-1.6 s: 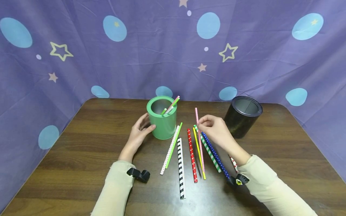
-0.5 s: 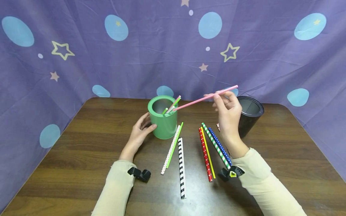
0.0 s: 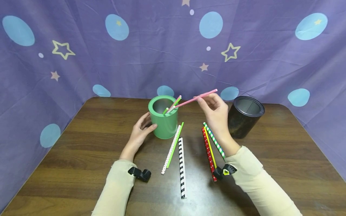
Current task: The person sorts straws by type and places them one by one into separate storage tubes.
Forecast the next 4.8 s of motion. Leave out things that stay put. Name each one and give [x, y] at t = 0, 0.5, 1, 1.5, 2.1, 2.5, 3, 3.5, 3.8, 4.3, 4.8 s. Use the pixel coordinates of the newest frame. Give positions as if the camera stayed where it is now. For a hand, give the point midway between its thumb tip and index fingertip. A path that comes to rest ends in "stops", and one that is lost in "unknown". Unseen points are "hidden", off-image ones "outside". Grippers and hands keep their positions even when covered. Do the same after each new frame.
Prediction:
pink straw: [192, 100] [178, 105] [160, 111] stops
thin yellow straw: [211, 150] [211, 150] [211, 150] [211, 150] [211, 150] [212, 153] [212, 153] [212, 152] [213, 151] [213, 144] [215, 137]
right hand: [195, 97] [183, 103] [189, 110] [200, 128] [206, 144] [207, 146] [206, 146] [206, 149] [207, 149] [209, 142] [212, 135]

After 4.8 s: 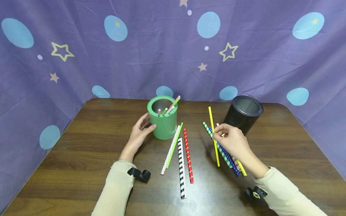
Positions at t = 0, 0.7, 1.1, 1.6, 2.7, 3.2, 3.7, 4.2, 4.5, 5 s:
thin yellow straw: [214, 136] [208, 121] [206, 112] [203, 102] [191, 103] [188, 102] [164, 110] stops
right hand: [211, 134] [205, 121] [201, 113] [198, 103] [185, 105] [182, 104] [179, 106] [176, 110] [177, 112] [179, 125]

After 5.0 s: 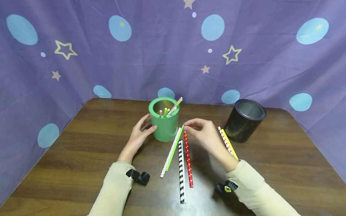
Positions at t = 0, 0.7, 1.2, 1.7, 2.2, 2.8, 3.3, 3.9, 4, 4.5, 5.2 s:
plain white straw: [184, 171] [184, 171] [184, 171] [182, 170] [186, 170] [195, 163] [197, 148] [200, 125] [200, 120] [204, 101] [196, 99]
right hand: [180, 127] [180, 149] [180, 156] [179, 155] [181, 158] [186, 153] [191, 137] [197, 117] [197, 114] [204, 98] [195, 98]

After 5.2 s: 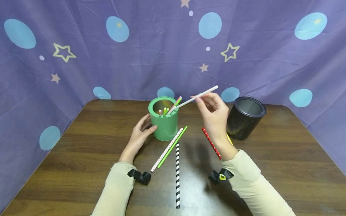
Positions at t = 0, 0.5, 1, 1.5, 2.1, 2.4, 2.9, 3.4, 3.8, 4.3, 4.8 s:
plain white straw: [195, 98] [185, 102] [170, 110] stops
plain green straw: [172, 147] [172, 147] [172, 147] [172, 147] [172, 147] [172, 147] [172, 149] [172, 149] [172, 151] [188, 153] [192, 150]
right hand: [193, 97] [183, 102] [179, 104] [182, 110] [183, 122] [183, 125] [180, 128] [180, 129] [180, 130] [183, 129] [184, 126]

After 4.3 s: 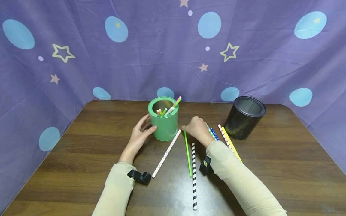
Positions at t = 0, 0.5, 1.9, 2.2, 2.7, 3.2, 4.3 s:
plain green straw: [188, 154] [192, 151] [199, 122] [201, 110] [204, 100] [186, 106] [164, 112]
right hand: [182, 129] [184, 126] [209, 100] [220, 94] [224, 92] [194, 103] [209, 101]

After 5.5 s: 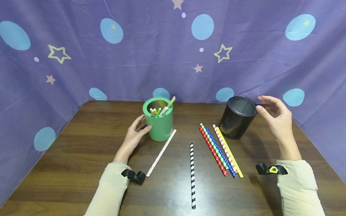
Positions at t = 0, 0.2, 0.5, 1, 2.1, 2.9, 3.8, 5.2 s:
white straw with pink dots: [161, 153] [161, 153] [161, 153] [161, 153] [161, 153] [161, 153] [164, 154] [205, 115]
left hand: [144, 120] [144, 120] [144, 120] [143, 120] [134, 125] [157, 142] [165, 151] [202, 115]
right hand: [255, 102] [257, 103] [255, 107] [251, 109] [244, 110] [240, 113] stops

